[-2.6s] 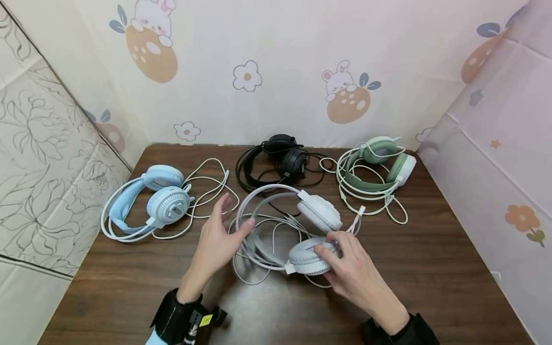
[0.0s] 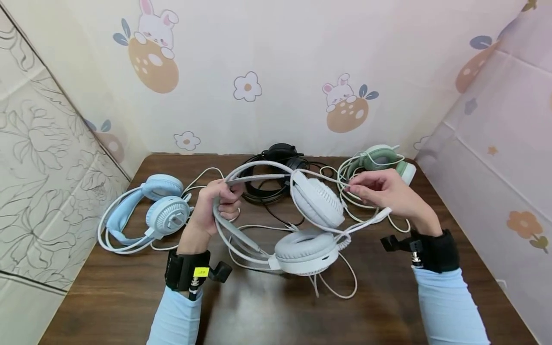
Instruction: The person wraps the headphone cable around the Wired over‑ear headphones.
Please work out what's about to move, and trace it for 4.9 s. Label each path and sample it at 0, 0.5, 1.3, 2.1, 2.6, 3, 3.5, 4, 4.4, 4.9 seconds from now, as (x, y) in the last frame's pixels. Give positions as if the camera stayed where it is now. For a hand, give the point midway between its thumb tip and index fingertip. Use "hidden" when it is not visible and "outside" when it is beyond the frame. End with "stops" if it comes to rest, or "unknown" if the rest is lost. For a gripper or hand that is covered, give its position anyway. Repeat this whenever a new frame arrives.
white wired over-ear headphones: (289, 222) (296, 230) (283, 227) (253, 162) (254, 170) (237, 162) (273, 194) (289, 218) (283, 228) (283, 236)
left hand: (238, 200) (244, 199) (234, 194) (209, 183) (211, 182) (204, 175) (250, 184) (269, 202) (264, 209) (264, 212)
right hand: (361, 192) (351, 183) (341, 172) (295, 214) (296, 224) (315, 212) (317, 215) (320, 214) (336, 207) (342, 186)

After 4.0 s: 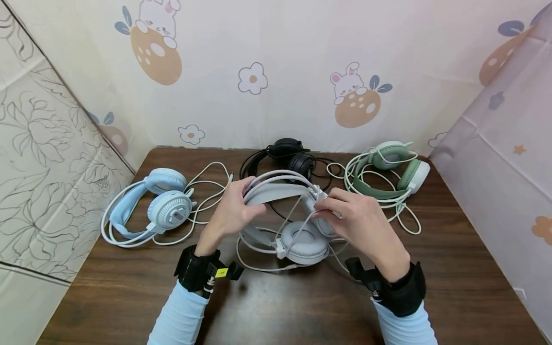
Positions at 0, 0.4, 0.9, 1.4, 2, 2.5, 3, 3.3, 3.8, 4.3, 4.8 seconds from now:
white wired over-ear headphones: (292, 218) (285, 227) (285, 236) (282, 232) (268, 212) (275, 231) (268, 174) (258, 181) (263, 193) (263, 198) (279, 235)
left hand: (271, 200) (266, 207) (265, 211) (248, 202) (229, 195) (232, 199) (213, 184) (202, 185) (208, 189) (208, 190) (225, 192)
right hand: (325, 214) (342, 207) (349, 185) (351, 193) (366, 201) (364, 185) (330, 195) (320, 192) (333, 184) (380, 170) (351, 180)

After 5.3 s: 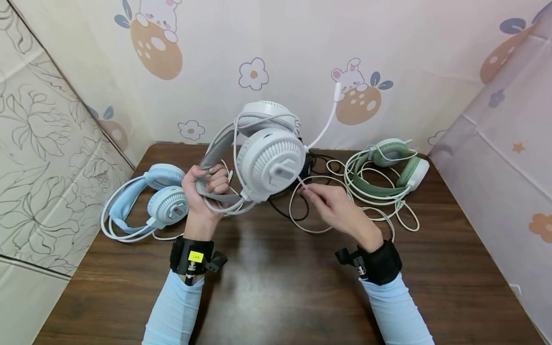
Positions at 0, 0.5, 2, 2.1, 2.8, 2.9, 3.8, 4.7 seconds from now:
white wired over-ear headphones: (260, 153) (264, 162) (284, 215) (284, 217) (279, 227) (278, 228) (286, 223) (271, 171)
left hand: (215, 173) (213, 178) (264, 198) (265, 199) (268, 209) (266, 210) (241, 201) (211, 181)
right hand: (314, 195) (295, 223) (326, 210) (326, 210) (339, 198) (344, 194) (373, 176) (353, 181)

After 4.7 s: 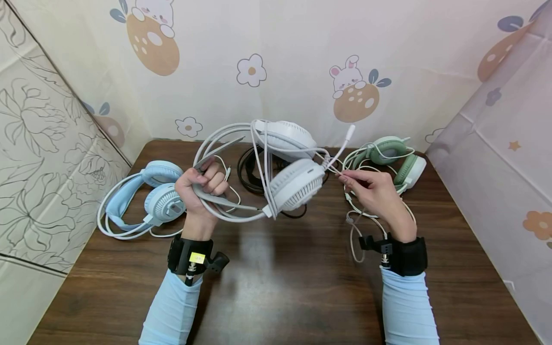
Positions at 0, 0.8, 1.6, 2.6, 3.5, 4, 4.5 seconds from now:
white wired over-ear headphones: (269, 169) (258, 155) (260, 162) (270, 184) (278, 202) (278, 210) (278, 216)
left hand: (209, 178) (202, 176) (208, 178) (235, 180) (250, 190) (253, 195) (255, 201)
right hand: (351, 179) (307, 206) (295, 221) (298, 226) (316, 215) (324, 206) (332, 200)

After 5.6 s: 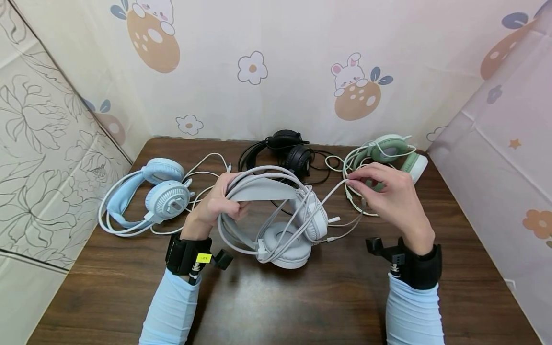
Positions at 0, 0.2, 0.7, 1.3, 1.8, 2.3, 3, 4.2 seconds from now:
white wired over-ear headphones: (278, 218) (278, 218) (280, 220) (283, 212) (280, 185) (269, 170) (264, 167) (276, 187)
left hand: (254, 202) (252, 202) (248, 203) (237, 194) (219, 183) (212, 177) (206, 176) (237, 185)
right hand: (360, 183) (366, 180) (378, 174) (373, 181) (364, 185) (329, 204) (305, 214) (296, 231)

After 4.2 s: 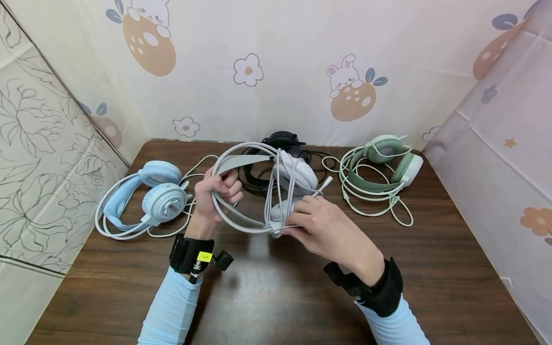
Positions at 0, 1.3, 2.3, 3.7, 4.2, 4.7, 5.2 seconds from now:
white wired over-ear headphones: (272, 188) (261, 181) (286, 220) (364, 233) (481, 266) (490, 266) (490, 266)
black wired over-ear headphones: (278, 148) (278, 148) (278, 148) (278, 148) (278, 148) (278, 148) (271, 161)
left hand: (232, 187) (214, 181) (244, 211) (235, 238) (207, 236) (211, 241) (210, 249)
right hand: (292, 232) (289, 205) (310, 249) (377, 264) (478, 282) (435, 233) (287, 182)

